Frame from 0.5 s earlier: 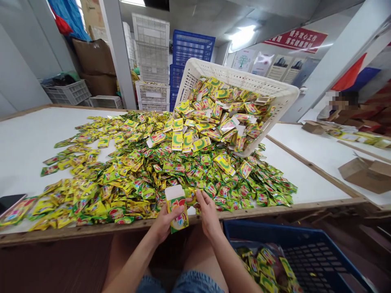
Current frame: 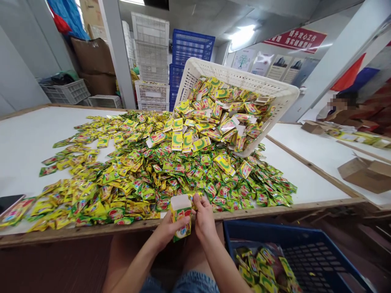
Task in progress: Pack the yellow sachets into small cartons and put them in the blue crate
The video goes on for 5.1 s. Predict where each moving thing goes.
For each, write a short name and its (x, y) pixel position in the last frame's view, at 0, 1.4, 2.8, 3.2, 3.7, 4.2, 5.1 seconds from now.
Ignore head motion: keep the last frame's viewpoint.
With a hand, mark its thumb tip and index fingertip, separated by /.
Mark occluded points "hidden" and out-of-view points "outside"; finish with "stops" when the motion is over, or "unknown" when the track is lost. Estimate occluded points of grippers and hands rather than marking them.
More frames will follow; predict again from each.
small yellow carton: (181, 217) (190, 200) (188, 205) (187, 208) hidden hidden hidden
small yellow carton: (225, 164) (225, 164) (225, 164) (225, 164) (225, 164) (199, 178) (161, 203)
left hand: (190, 217)/(191, 209) (199, 204)/(196, 194) (187, 200)/(187, 198) (187, 206)/(188, 205) (180, 207)/(182, 203) (173, 202)/(170, 185) (171, 205)/(170, 197)
right hand: (195, 194)/(195, 199) (196, 202)/(194, 197) (194, 201)/(190, 200) (193, 209)/(188, 205) (235, 186)/(235, 180) (204, 188)/(206, 178) (205, 203)/(208, 204)

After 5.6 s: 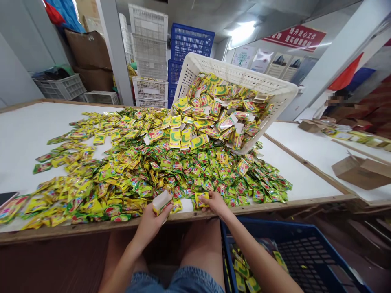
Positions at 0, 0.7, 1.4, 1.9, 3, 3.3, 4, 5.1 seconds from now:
small yellow carton: (161, 203) (171, 203) (174, 198) (184, 202) (184, 203) (185, 200) stops
bunch of yellow sachets: (202, 199) (199, 202) (202, 187) (186, 191) (184, 195) hidden hidden hidden
left hand: (173, 206)/(173, 197) (182, 207)/(182, 201) (188, 198)/(186, 196) (196, 207)/(195, 199) (194, 205)/(194, 195) (192, 205)/(192, 197) (181, 201)/(182, 196) (184, 192)/(185, 191)
right hand: (199, 196)/(204, 200) (198, 203)/(200, 201) (200, 190)/(200, 187) (192, 191)/(189, 192) (191, 196)/(187, 194) (184, 203)/(184, 202) (195, 200)/(190, 196) (190, 194)/(188, 194)

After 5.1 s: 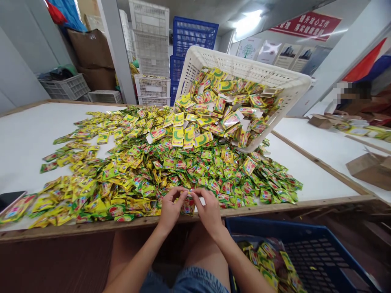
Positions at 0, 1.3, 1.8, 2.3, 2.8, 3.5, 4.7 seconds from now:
small yellow carton: (189, 137) (187, 153) (143, 197) (149, 203) (150, 205) (172, 202) (188, 202)
bunch of yellow sachets: hidden hidden hidden hidden (176, 203) (188, 191) (192, 185)
left hand: (187, 193)/(188, 192) (165, 203)/(163, 189) (156, 197)/(154, 189) (161, 203)/(161, 194) (163, 205)/(162, 197) (180, 202)/(181, 194) (200, 201)/(196, 200)
right hand: (194, 195)/(192, 195) (198, 159)/(195, 157) (186, 192)/(189, 196) unknown

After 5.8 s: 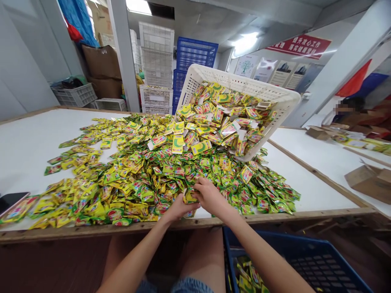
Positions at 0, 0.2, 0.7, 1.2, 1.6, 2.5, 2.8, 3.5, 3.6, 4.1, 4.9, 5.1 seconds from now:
small yellow carton: (189, 206) (190, 206) (188, 206) (188, 204) (187, 203) (188, 201) (187, 199) (186, 204) (187, 206) (187, 205) (189, 204) (230, 218)
left hand: (200, 207)/(198, 201) (199, 208)/(199, 200) (198, 206)/(195, 198) (196, 205)/(194, 195) (194, 205)/(192, 196) (191, 204)/(192, 194) (192, 203)/(185, 187) (186, 200)/(185, 191) (186, 201)/(188, 197) (188, 197)/(190, 197) (188, 206)/(187, 193) (185, 202)/(179, 186)
right hand: (195, 195)/(194, 194) (194, 196)/(196, 196) (189, 196)/(191, 192) (190, 196)/(192, 193) (190, 195)/(191, 197) (185, 202)/(185, 199) (195, 200)/(195, 195) (195, 198)/(192, 192) (193, 200)/(190, 197) (193, 198)/(191, 198) (196, 203)/(192, 197) (231, 209)/(226, 204)

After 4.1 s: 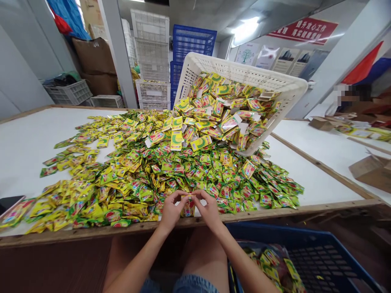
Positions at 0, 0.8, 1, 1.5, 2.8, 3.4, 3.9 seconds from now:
small yellow carton: (188, 204) (189, 203) (233, 217) hidden hidden hidden hidden
small yellow carton: (249, 169) (249, 169) (249, 169) (247, 166) (157, 206) (160, 206) (161, 206)
left hand: (189, 197)/(190, 196) (189, 205)/(187, 192) (186, 201)/(179, 185) (185, 203)/(182, 192) (162, 202)/(160, 198) (166, 204)/(163, 200) (167, 203)/(164, 198)
right hand: (193, 197)/(192, 196) (196, 202)/(193, 196) (233, 207)/(228, 202) (241, 167)/(258, 167) (173, 195)/(166, 190) (204, 193)/(207, 198) (210, 199)/(212, 198)

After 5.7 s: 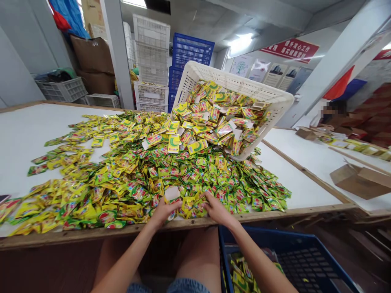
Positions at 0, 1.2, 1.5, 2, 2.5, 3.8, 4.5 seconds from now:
small yellow carton: (174, 144) (174, 144) (174, 144) (174, 144) (174, 144) (173, 144) (151, 201)
left hand: (183, 201)/(181, 200) (185, 206)/(185, 196) (174, 204)/(170, 192) (171, 201)/(172, 194) (171, 199)/(173, 197) (162, 202)/(163, 197) (159, 203)/(156, 193)
right hand: (204, 203)/(201, 197) (177, 203)/(176, 207) (183, 202)/(183, 196) (179, 200)/(176, 196) (177, 199)/(174, 198) (174, 161)/(172, 152) (179, 200)/(180, 193)

